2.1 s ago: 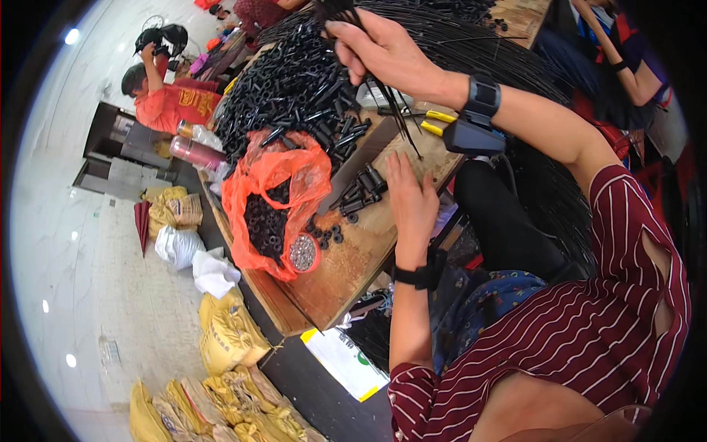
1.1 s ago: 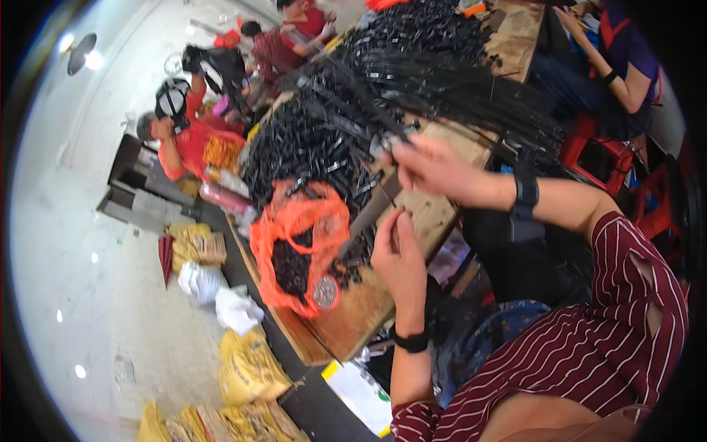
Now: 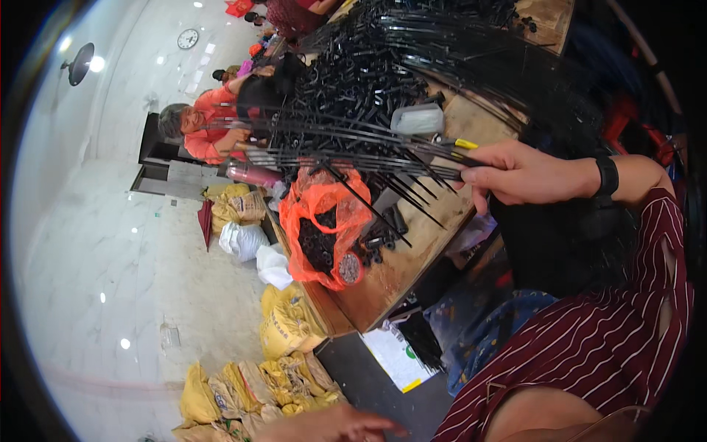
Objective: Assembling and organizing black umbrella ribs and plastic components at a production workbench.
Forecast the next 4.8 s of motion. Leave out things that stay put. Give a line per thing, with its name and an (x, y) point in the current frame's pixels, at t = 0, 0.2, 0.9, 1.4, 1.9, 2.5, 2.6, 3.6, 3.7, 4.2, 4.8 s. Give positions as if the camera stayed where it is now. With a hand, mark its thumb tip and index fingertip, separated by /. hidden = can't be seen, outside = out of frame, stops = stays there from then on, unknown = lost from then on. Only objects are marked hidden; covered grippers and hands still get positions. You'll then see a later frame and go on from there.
bundle of black umbrella ribs: (359, 146) (357, 140) (364, 134) (350, 133) (354, 166) (359, 183) (360, 183) (382, 201) (383, 198) (408, 220) (392, 220)
left hand: outside/(406, 425) (435, 274)/(445, 269) (372, 202)/(381, 195) (367, 181)/(367, 170) (361, 185)/(371, 182) (382, 188)/(377, 190) (381, 188)/(377, 191) (384, 223)/(407, 201) (387, 224)/(411, 202) (401, 231)/(428, 211) (401, 240)/(419, 218)
right hand: (467, 176)/(462, 194) (458, 184)/(457, 199) (434, 189)/(430, 192) (428, 186)/(428, 201) (428, 209)/(418, 220) (430, 209)/(430, 230) (430, 208)/(430, 229) (404, 208)/(378, 205) (407, 207)/(380, 204) (423, 206)/(399, 208) (415, 217)/(409, 212)

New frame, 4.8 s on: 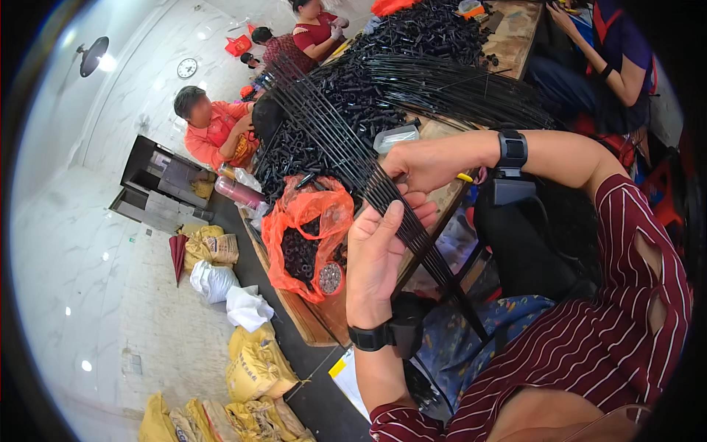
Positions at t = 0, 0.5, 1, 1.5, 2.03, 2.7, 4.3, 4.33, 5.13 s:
bundle of black umbrella ribs: (381, 193) (410, 212) (422, 231) (416, 242) (419, 233) (417, 228) stops
left hand: (393, 200)/(407, 188) (435, 226)/(441, 217) (445, 252)/(449, 246) (446, 256)/(443, 249) (442, 260)/(406, 232) (453, 251)/(421, 220) (452, 248)/(417, 222) stops
right hand: (401, 196)/(395, 193) (387, 174)/(378, 173) (383, 170)/(368, 169) (416, 225)/(400, 223) (398, 141)/(399, 139) (401, 139)/(398, 139) (399, 171)/(396, 170) stops

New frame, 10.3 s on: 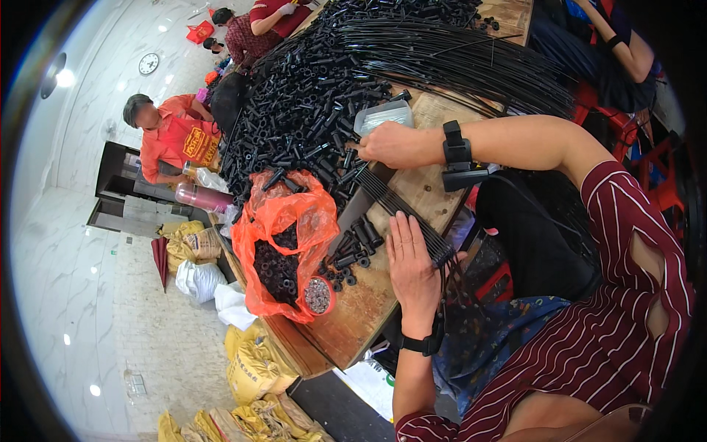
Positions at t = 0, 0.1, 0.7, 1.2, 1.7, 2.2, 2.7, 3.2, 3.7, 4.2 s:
left hand: (461, 252)/(411, 218) (460, 254)/(410, 219) (463, 251)/(416, 213) (461, 254)/(426, 218) stops
right hand: (382, 158)/(376, 156) (380, 157)/(373, 157) (375, 124)/(368, 121) (388, 117)/(387, 114) (383, 150)/(382, 149) (384, 151)/(383, 150) (380, 152)/(379, 152) (384, 149)/(375, 150) (386, 149)/(379, 149) (380, 152)/(377, 152)

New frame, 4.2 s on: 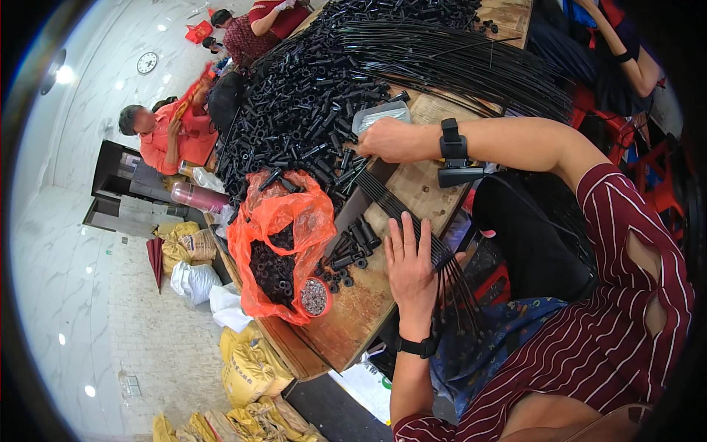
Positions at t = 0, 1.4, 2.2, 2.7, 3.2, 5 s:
bundle of black umbrella ribs: hidden hidden (418, 231) (419, 240) (426, 262) (427, 272)
thin silver wire: hidden hidden hidden hidden (398, 192) (402, 261)
right hand: (378, 154)/(374, 153) (375, 156)/(369, 157) (392, 115)/(389, 111) (386, 119)/(385, 115) (426, 182)/(417, 179) (451, 245)/(447, 243)

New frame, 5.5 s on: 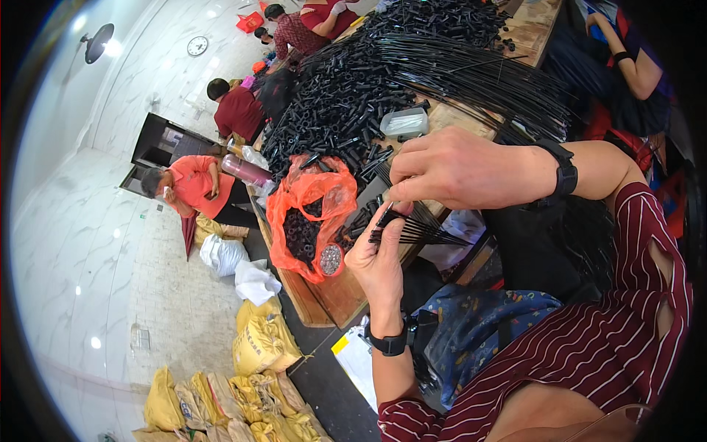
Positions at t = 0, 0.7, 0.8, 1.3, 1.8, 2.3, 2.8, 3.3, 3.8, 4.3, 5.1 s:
bundle of black umbrella ribs: (413, 230) (414, 228) (414, 228) (414, 229) (421, 232) (417, 220) (384, 261) (373, 300) (392, 307) (394, 298) (492, 295)
thin silver wire: (386, 209) (383, 218) (383, 218) (381, 223) (369, 243) (388, 224) (290, 294) (222, 320) (253, 284) (271, 290) hidden
left hand: (396, 218)/(387, 200) (399, 221)/(396, 208) (401, 222)/(395, 211) (405, 221)/(404, 206) (406, 216)/(404, 213) (436, 229)/(436, 216) (390, 252)/(400, 242) (279, 309)/(287, 301) (313, 293)/(334, 285) outside/(423, 422) (497, 298)/(488, 318)
right hand: (427, 196)/(411, 197) (428, 200)/(419, 197) (426, 201)/(419, 198) (423, 207)/(406, 201) (417, 213)/(392, 217) (400, 190)/(382, 191) (390, 174)/(377, 177) (452, 280)/(457, 275) (480, 323)/(483, 321) (499, 304)/(502, 304) (519, 292)/(518, 288)

